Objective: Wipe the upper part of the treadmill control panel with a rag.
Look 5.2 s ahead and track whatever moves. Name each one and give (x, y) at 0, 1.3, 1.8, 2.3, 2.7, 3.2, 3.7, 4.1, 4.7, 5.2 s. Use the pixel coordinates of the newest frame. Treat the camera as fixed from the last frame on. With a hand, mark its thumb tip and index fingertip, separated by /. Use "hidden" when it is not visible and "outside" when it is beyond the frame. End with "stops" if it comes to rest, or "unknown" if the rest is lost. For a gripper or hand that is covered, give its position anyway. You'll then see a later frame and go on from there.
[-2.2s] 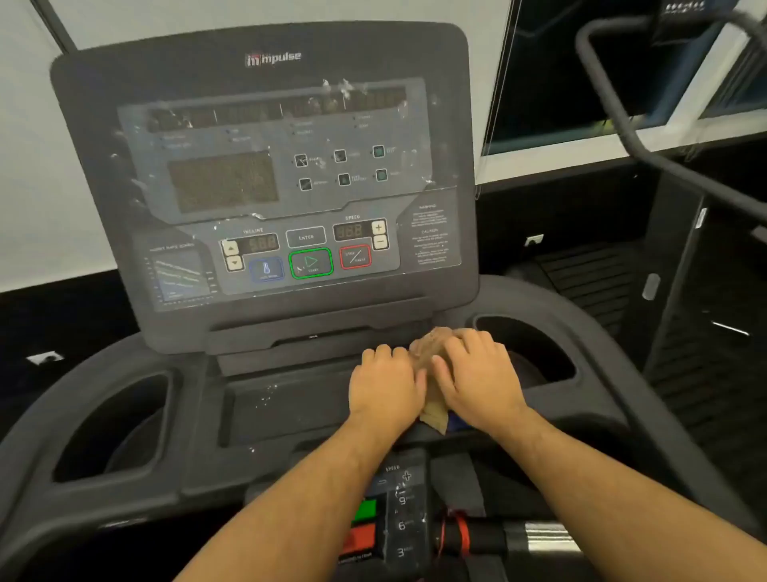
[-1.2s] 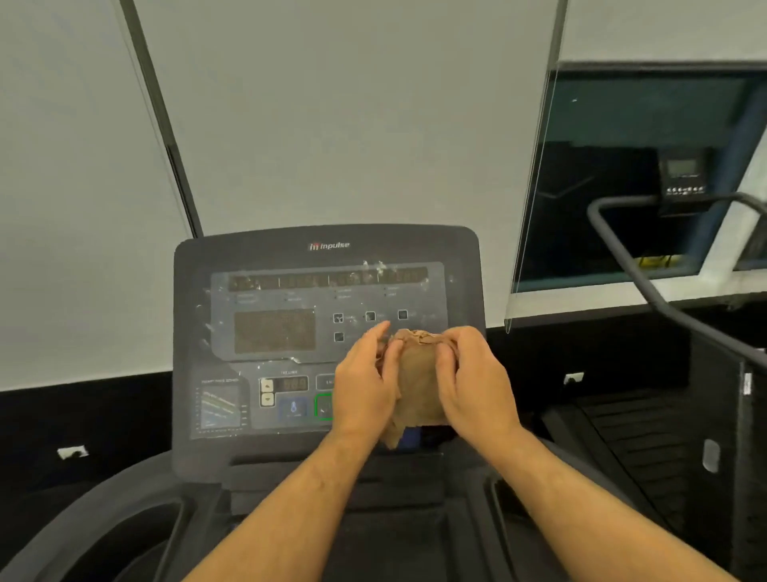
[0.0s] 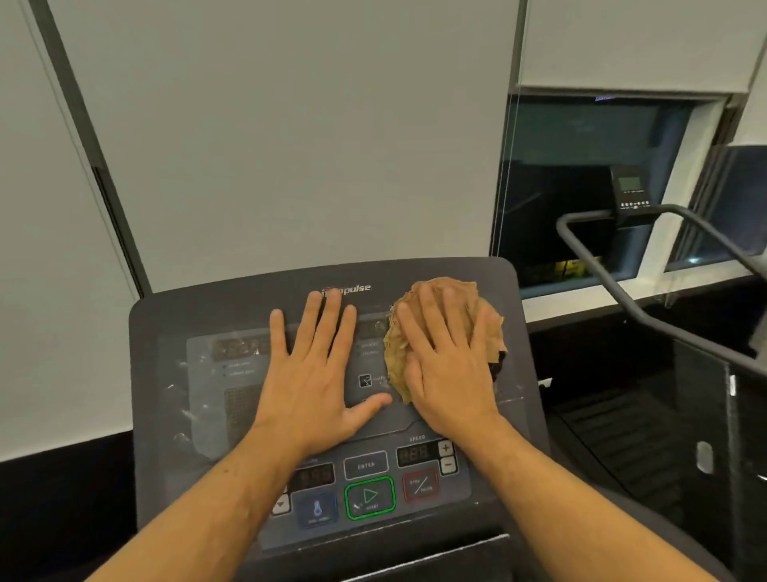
tan rag with dark blue underside: (443, 340) (458, 336) (469, 417) (457, 362) (449, 389) (501, 425) (448, 452) (446, 458) (491, 423) (344, 363)
left hand: (386, 393)/(345, 308) (374, 398)/(352, 333) (378, 398)/(354, 333) (358, 393)/(337, 336) (370, 430)/(343, 352) (364, 440)/(335, 363) (363, 435)/(337, 362) (361, 432)/(335, 364) (353, 435)/(334, 367) (303, 412)/(284, 351)
right hand: (413, 353)/(406, 303) (413, 353)/(422, 296) (440, 460)/(415, 403) (421, 391)/(409, 335) (414, 421)/(398, 364) (456, 464)/(455, 396) (414, 505)/(400, 433) (405, 510)/(398, 433) (459, 455)/(452, 389) (307, 418)/(288, 350)

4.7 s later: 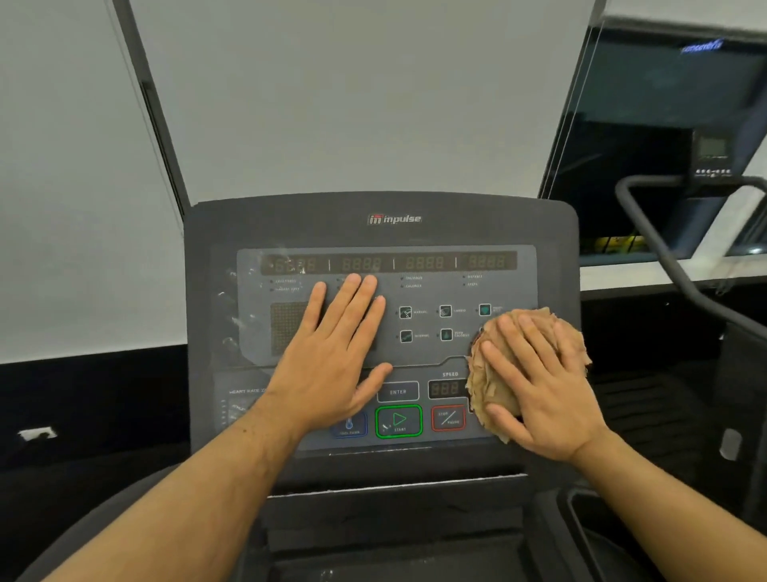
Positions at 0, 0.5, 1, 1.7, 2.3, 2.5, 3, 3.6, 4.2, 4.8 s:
tan rag with dark blue underside: (525, 368) (385, 291) (376, 303) (322, 322) (307, 300) (267, 300) (292, 378) (279, 406) (307, 411) (358, 413)
left hand: (387, 361)/(374, 294) (342, 332)/(328, 272) (409, 335)/(410, 281) (369, 342)/(372, 284) (352, 310)/(337, 253) (303, 302)/(272, 244) (318, 405)/(330, 339) (318, 433)/(325, 365) (339, 442)/(340, 371) (398, 440)/(385, 363)
right hand: (487, 394)/(489, 332) (345, 339)/(331, 272) (434, 293)/(434, 243) (391, 301)/(410, 247) (368, 314)/(397, 252) (373, 317)/(397, 255) (375, 328)/(398, 266) (374, 327)/(397, 264) (394, 340)/(406, 280) (459, 348)/(476, 292)

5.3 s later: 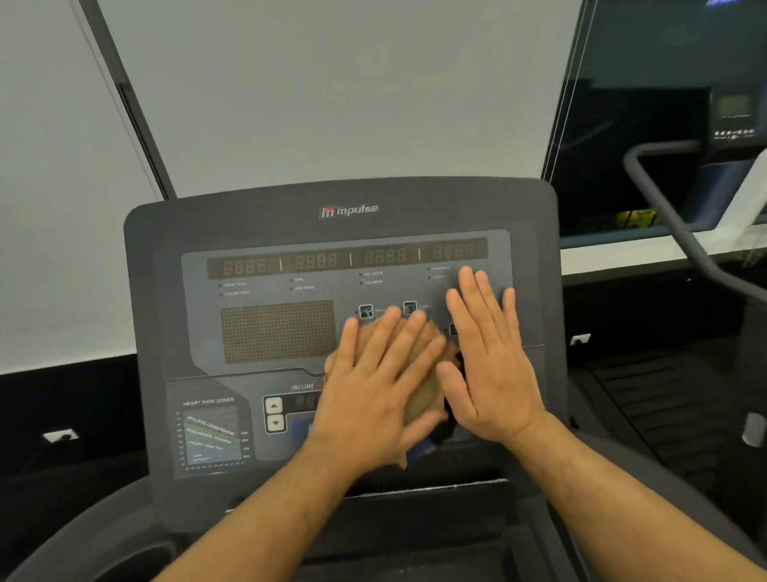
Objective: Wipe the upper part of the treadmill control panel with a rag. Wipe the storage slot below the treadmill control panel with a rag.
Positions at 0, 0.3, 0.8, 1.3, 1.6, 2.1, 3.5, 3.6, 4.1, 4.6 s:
tan rag with dark blue underside: (393, 386) (392, 304) (388, 330) outside outside outside outside outside outside outside
left hand: (439, 407)/(434, 336) (409, 291)/(395, 236) (343, 315)/(341, 312) outside outside outside outside outside outside outside
right hand: (441, 351)/(456, 288) (432, 324)/(445, 290) (425, 332)/(421, 328) outside outside outside outside outside outside outside

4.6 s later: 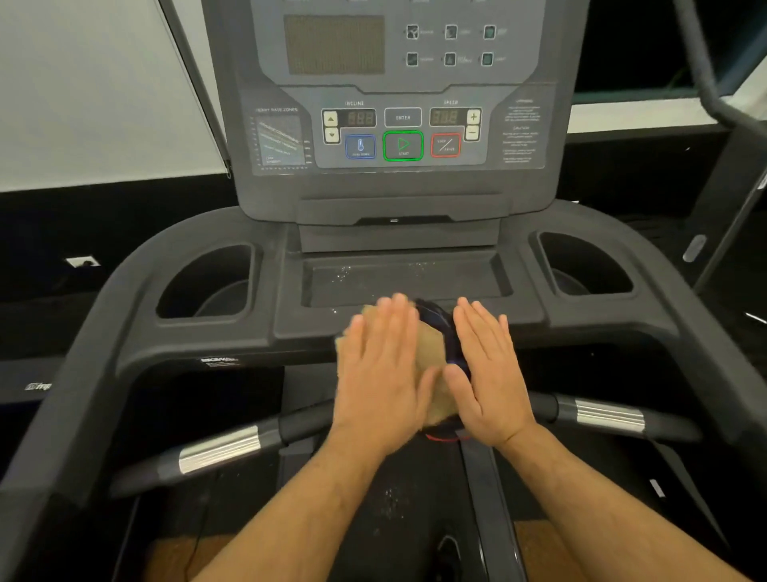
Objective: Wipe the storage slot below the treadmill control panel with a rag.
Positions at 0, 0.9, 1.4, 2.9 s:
tan rag with dark blue underside: (404, 362) (392, 371) (386, 392) (512, 270)
left hand: (430, 363)/(402, 308) (399, 369)/(368, 319) (379, 378)/(334, 356) (529, 298)/(516, 250)
right hand: (448, 355)/(460, 307) (442, 355)/(464, 308) (422, 379)/(431, 377) (523, 272)/(520, 252)

